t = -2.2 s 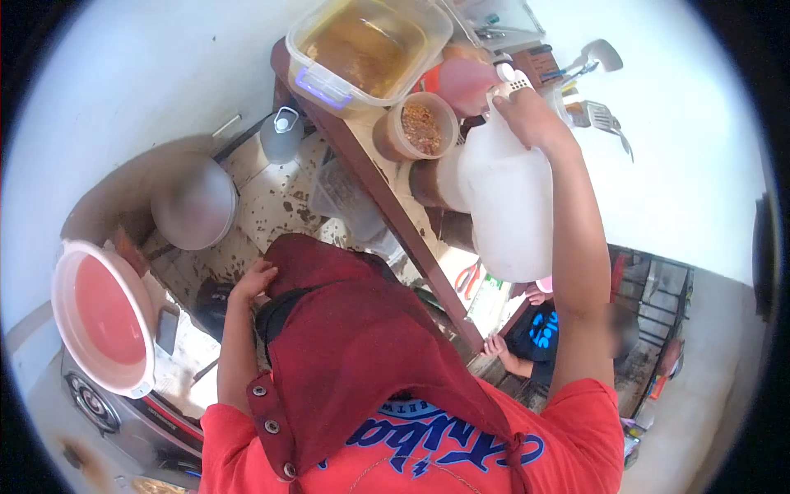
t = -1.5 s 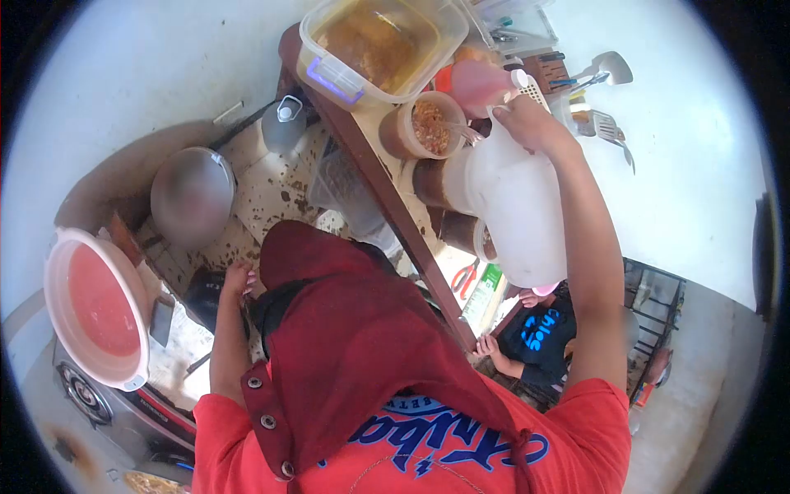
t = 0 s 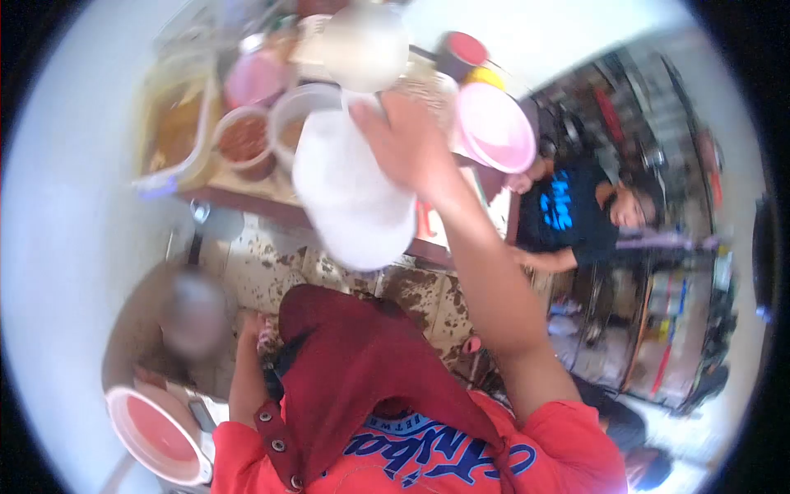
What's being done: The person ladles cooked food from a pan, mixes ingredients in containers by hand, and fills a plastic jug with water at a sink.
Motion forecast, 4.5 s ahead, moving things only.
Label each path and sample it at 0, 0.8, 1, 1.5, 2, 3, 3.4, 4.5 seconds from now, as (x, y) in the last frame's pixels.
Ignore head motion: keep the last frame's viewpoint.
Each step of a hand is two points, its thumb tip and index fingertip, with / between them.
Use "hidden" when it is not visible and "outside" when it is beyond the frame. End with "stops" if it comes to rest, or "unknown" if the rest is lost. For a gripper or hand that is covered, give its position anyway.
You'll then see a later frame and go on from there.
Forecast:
white translucent plastic jug: (353, 183) (517, 318) (502, 322) (503, 328) (427, 303) (270, 472) stops
left hand: (264, 313)/(268, 316) (494, 321)/(481, 301) (523, 323)/(511, 301) (487, 314)/(472, 305) (386, 339)/(366, 330) (340, 431)/(333, 431) (293, 393)/(285, 391) (263, 325)/(255, 323)
right hand: (357, 111)/(371, 121) (553, 315)/(549, 320) (533, 327)/(531, 330) (534, 327)/(532, 330) (486, 328)/(479, 322) (271, 472)/(254, 465) (216, 145)/(213, 139) (243, 70)/(245, 61)

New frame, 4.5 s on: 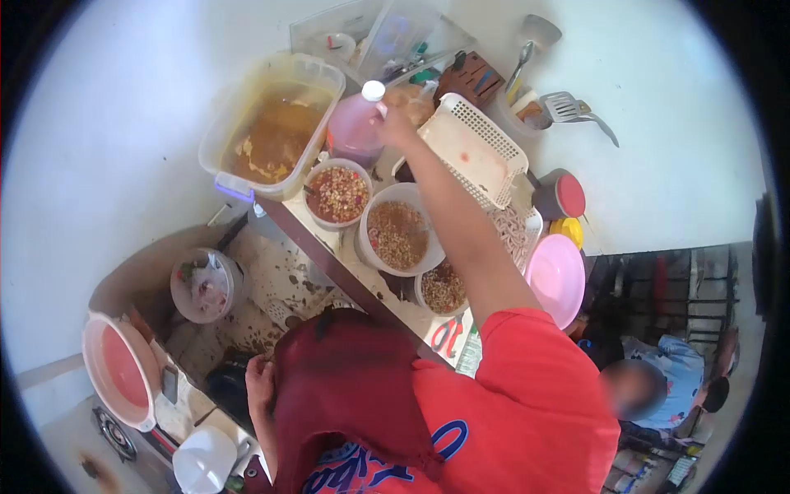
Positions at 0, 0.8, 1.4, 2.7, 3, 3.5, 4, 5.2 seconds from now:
small metal spoon: (381, 110) (309, 196) (341, 186) (343, 174) (346, 190) (344, 187) (341, 182) (343, 180)
left hand: (271, 364)/(265, 356) (270, 388)/(270, 385) (285, 404)/(286, 401) (286, 404)/(289, 402) stops
right hand: (369, 121)/(375, 112) (309, 199)/(311, 191) (350, 181)/(350, 175) (346, 173)/(354, 163) (340, 188)/(348, 178) (343, 187)/(353, 178) (340, 180)/(352, 174) (340, 180)/(349, 173)

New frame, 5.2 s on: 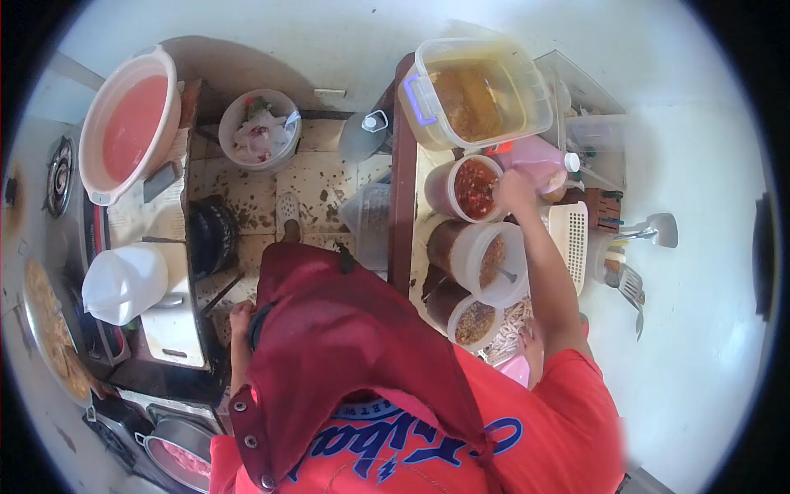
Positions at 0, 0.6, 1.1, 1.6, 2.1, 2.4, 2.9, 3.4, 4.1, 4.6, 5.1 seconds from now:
small metal spoon: (494, 186) (479, 193) (487, 196) (485, 183) (478, 195) (480, 195) (497, 192) (511, 166) (508, 165) (500, 179) (492, 193)
left hand: (249, 302)/(252, 302) (249, 304)/(251, 303) (248, 308)/(249, 305) (249, 312)/(251, 309) (249, 310)/(252, 309) (250, 309)/(251, 309) (237, 304)/(235, 304) (245, 267)/(244, 262) (244, 302)/(242, 300) (244, 310)/(246, 309) (247, 316)/(248, 316)
right hand: (494, 185)/(501, 187) (484, 191)/(491, 192) (492, 189)/(502, 190) (486, 180)/(498, 181) (481, 192)/(492, 196) (481, 190)/(492, 193) (502, 196)/(505, 197) (505, 191)/(500, 185) (506, 188)/(502, 184) (495, 202)/(494, 198) (502, 190)/(500, 188)

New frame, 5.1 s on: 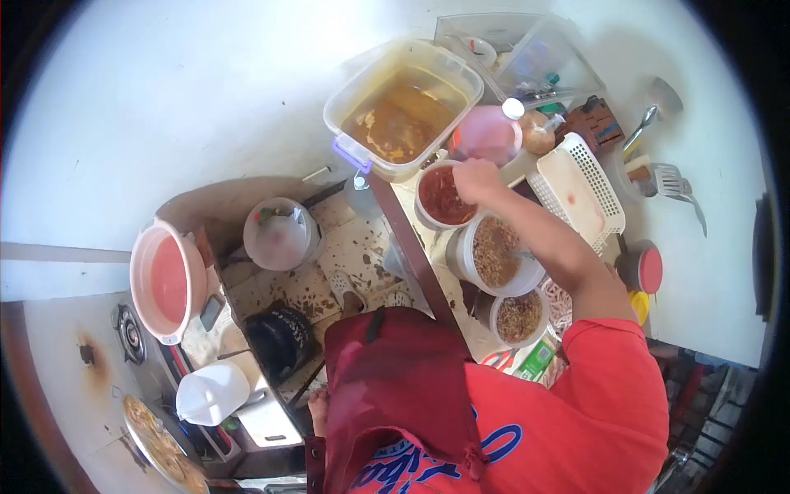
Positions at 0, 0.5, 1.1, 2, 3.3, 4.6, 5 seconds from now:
left hand: (325, 389)/(327, 388) (327, 389)/(331, 387) (317, 377)/(320, 376) (325, 379)/(326, 380) (195, 480)/(191, 470) (257, 444)/(257, 442) (237, 405)/(233, 400)
right hand: (465, 183)/(464, 182) (458, 184)/(459, 181) (466, 187)/(466, 184) (459, 173)/(470, 163) (219, 415)/(201, 400) (286, 365)/(283, 357) (349, 342)/(354, 338)

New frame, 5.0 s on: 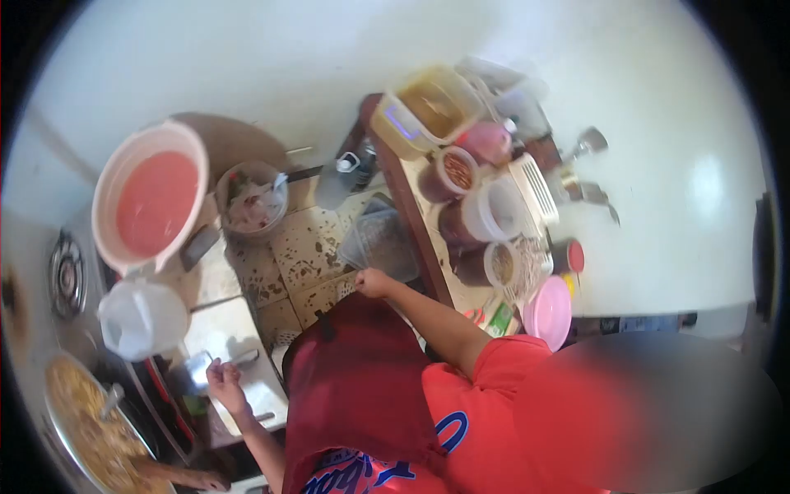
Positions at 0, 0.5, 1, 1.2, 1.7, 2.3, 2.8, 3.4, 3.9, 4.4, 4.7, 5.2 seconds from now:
long metal spoon: hidden (507, 205) (490, 213) (496, 218) (494, 207) (496, 211) (496, 215) (495, 217) (497, 213) (493, 207) hidden hidden
left hand: (226, 366)/(218, 359) (307, 288)/(298, 283) (493, 215)/(479, 203) (496, 218)/(475, 205) stops
right hand: (358, 289)/(360, 287) (513, 211)/(513, 210) (490, 218)/(491, 217) (501, 217)/(503, 214) (496, 205)/(500, 207) (502, 211)/(508, 212) (500, 215)/(506, 215) (498, 217)/(501, 215) (500, 211)/(504, 211) (494, 208)/(500, 202) (497, 218)/(505, 216) (490, 207)/(494, 205)

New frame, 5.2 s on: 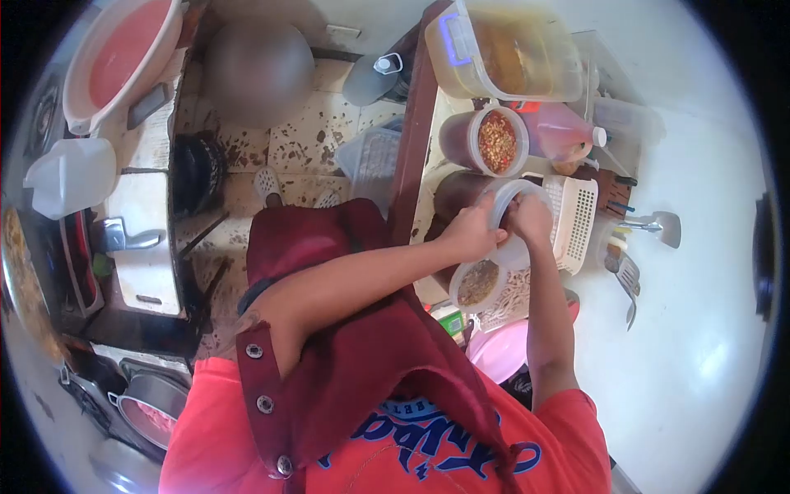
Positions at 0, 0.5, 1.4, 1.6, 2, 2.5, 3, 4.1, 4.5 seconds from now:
right hand: (509, 213)/(516, 214) (502, 235)/(509, 235) (501, 221)/(507, 221) (513, 210)/(523, 208) (499, 219)/(507, 211) (514, 205)/(518, 206) (504, 239)/(516, 228) (505, 219)/(511, 218) (512, 226)/(518, 229)

